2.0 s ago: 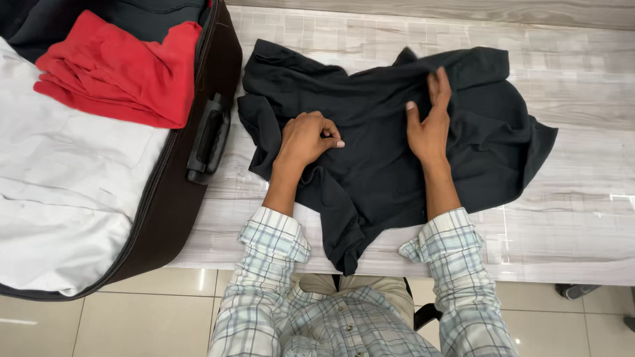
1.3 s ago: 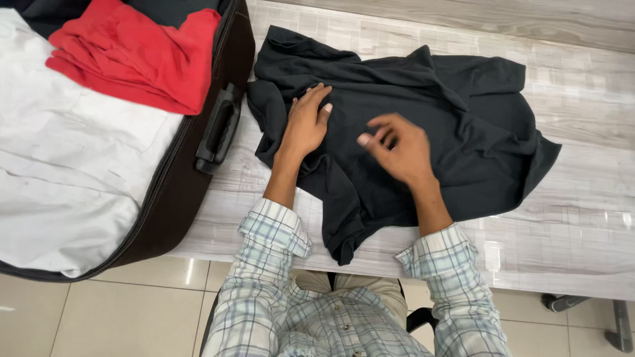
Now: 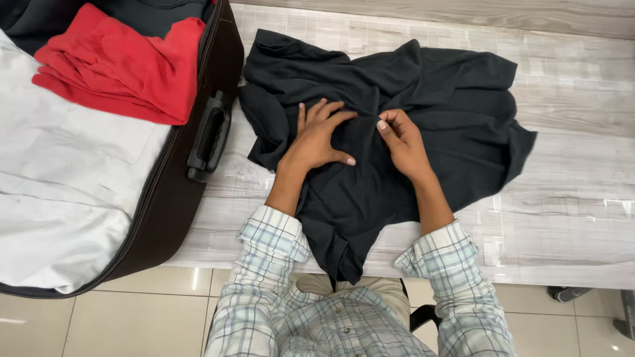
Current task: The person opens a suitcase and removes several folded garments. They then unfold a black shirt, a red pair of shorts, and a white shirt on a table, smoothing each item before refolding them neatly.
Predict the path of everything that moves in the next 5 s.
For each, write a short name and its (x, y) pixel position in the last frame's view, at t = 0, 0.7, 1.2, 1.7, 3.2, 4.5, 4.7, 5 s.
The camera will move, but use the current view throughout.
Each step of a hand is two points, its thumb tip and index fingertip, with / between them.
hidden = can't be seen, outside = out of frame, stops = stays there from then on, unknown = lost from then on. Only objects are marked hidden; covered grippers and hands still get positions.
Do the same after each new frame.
black shirt: (375, 144) (385, 130) (372, 124) (373, 121) (353, 117) (356, 109) (352, 106) (358, 111)
left hand: (352, 159)/(352, 116) (373, 165)/(364, 96) (339, 139)/(313, 91) (365, 142)/(355, 104) (336, 130)/(341, 111) (325, 125)/(332, 102) (324, 116)/(317, 107) (361, 132)/(324, 99)
right hand: (379, 123)/(377, 123) (395, 127)/(391, 115) (407, 129)/(426, 107) (432, 116)/(437, 107) (386, 172)/(388, 138) (368, 147)/(374, 145) (364, 143)/(374, 125) (378, 120)/(377, 119)

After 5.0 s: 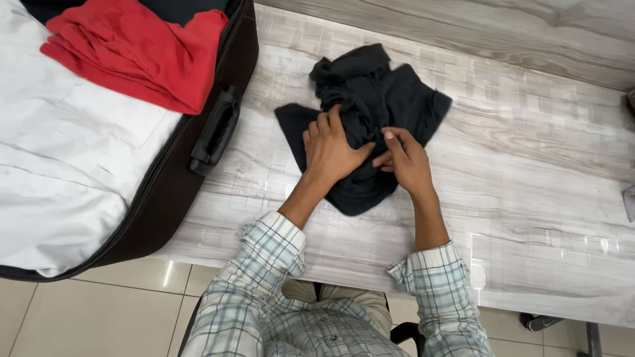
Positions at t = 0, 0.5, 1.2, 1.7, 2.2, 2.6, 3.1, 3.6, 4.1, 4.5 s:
black shirt: (367, 121) (370, 140) (364, 149) (362, 145) (372, 141) (376, 138) (479, 115) (509, 112) (523, 115) (510, 112)
left hand: (368, 142)/(335, 106) (334, 135)/(346, 115) (337, 145)/(349, 129) (348, 138)/(328, 84) (349, 139)/(350, 118) (359, 134)/(355, 123) (366, 136)/(367, 122) (365, 136)/(367, 125) (361, 134)/(365, 124) (360, 131)/(362, 122)
right hand: (387, 132)/(384, 131) (390, 139)/(435, 113) (387, 130)/(395, 109) (363, 158)/(370, 134) (370, 146)/(407, 103) (363, 165)/(387, 123) (449, 123)/(512, 115) (464, 138)/(507, 111) (474, 141)/(494, 130) (460, 140)/(495, 127)

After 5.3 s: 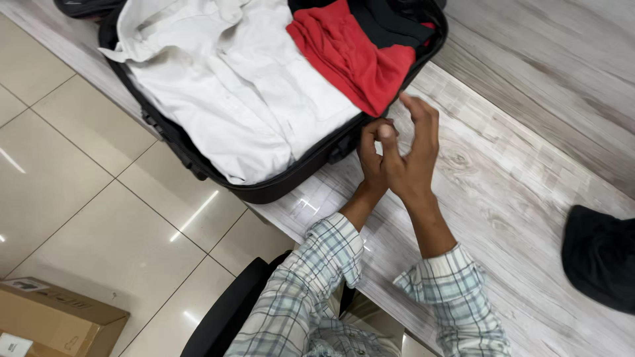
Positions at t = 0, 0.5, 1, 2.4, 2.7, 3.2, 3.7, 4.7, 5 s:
red Mickey Mouse shorts: (352, 58) (375, 65) (439, 164) (451, 217) (445, 224) (454, 212) (446, 218) (450, 213) (455, 212)
left hand: (391, 133)/(390, 126) (391, 130)/(399, 117) (414, 142)/(448, 143) (451, 210)/(465, 170) (445, 199)/(459, 191) (467, 195)/(463, 161) (453, 197)/(450, 162) (463, 233)/(473, 205) (454, 205)/(465, 201)
right hand: (385, 125)/(404, 99) (427, 100)/(426, 90) (480, 212)/(476, 205) (467, 224)/(474, 214) (502, 220)/(496, 223) (474, 241)/(488, 220) (492, 238)/(504, 206) (491, 216)/(494, 210) (509, 219)/(526, 216)

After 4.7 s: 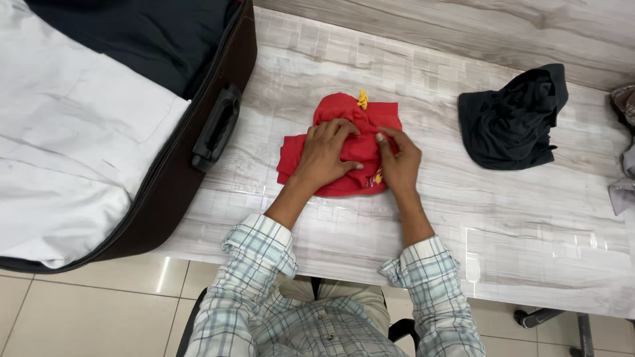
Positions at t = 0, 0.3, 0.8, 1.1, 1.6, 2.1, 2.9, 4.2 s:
red Mickey Mouse shorts: (352, 147) (354, 144) (355, 142) (358, 141) (358, 135) (368, 133) (369, 129) (362, 138)
left hand: (361, 167)/(356, 135) (341, 143)/(347, 136) (350, 138)/(337, 130) (364, 169)/(353, 148) (320, 120)/(320, 100) (349, 144)/(350, 118) (337, 143)/(328, 93) (335, 148)/(339, 119)
right hand: (379, 136)/(380, 129) (392, 132)/(404, 122) (358, 158)/(360, 152) (378, 142)/(382, 134) (365, 169)/(362, 136) (364, 162)/(364, 138) (362, 158)/(360, 144) (368, 153)/(374, 141)

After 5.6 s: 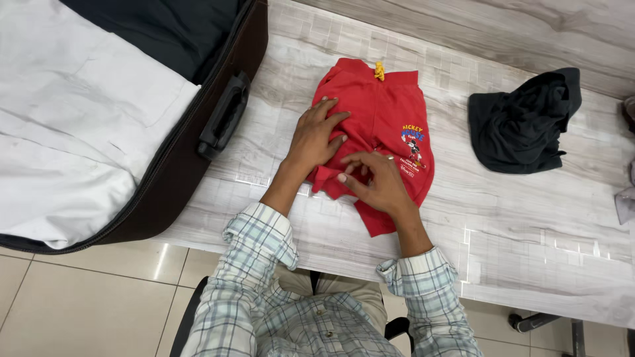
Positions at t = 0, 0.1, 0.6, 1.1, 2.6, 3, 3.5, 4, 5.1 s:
red Mickey Mouse shorts: (369, 137) (368, 137) (366, 148) (363, 154) (360, 156) (361, 156) (362, 159) stops
left hand: (344, 139)/(346, 113) (344, 140)/(348, 113) (342, 138)/(347, 115) (355, 142)/(353, 118) (354, 150)/(355, 125) (356, 151)/(357, 125) (359, 153)/(359, 129) (354, 155)/(359, 130) (354, 155)/(360, 132)
right hand: (341, 181)/(345, 167) (337, 186)/(341, 175) (381, 154)/(387, 152) (371, 178)/(379, 169) (366, 215)/(375, 192) (363, 231)/(369, 178) (369, 191)/(376, 147) (373, 158)/(378, 137) (389, 146)/(415, 125)

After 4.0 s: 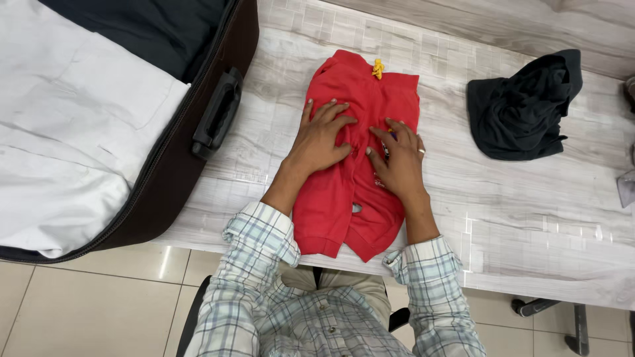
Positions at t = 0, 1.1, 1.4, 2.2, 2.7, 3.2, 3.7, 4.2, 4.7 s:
red Mickey Mouse shorts: (359, 154) (359, 154) (354, 155) (357, 154) (364, 142) (365, 141) (369, 144) (384, 134) (365, 126)
left hand: (349, 148)/(353, 122) (349, 148)/(354, 124) (350, 150)/(355, 123) (343, 131)/(349, 114) (351, 143)/(355, 118) (345, 146)/(353, 115) (353, 145)/(358, 110) (370, 182)/(371, 109) (336, 128)/(347, 104)
right hand: (368, 150)/(372, 128) (384, 137)/(411, 115) (385, 125)/(391, 106) (386, 134)/(393, 101) (370, 138)/(375, 122) (361, 141)/(386, 99) (367, 145)/(386, 107) (381, 133)/(410, 105) (368, 146)/(397, 103)

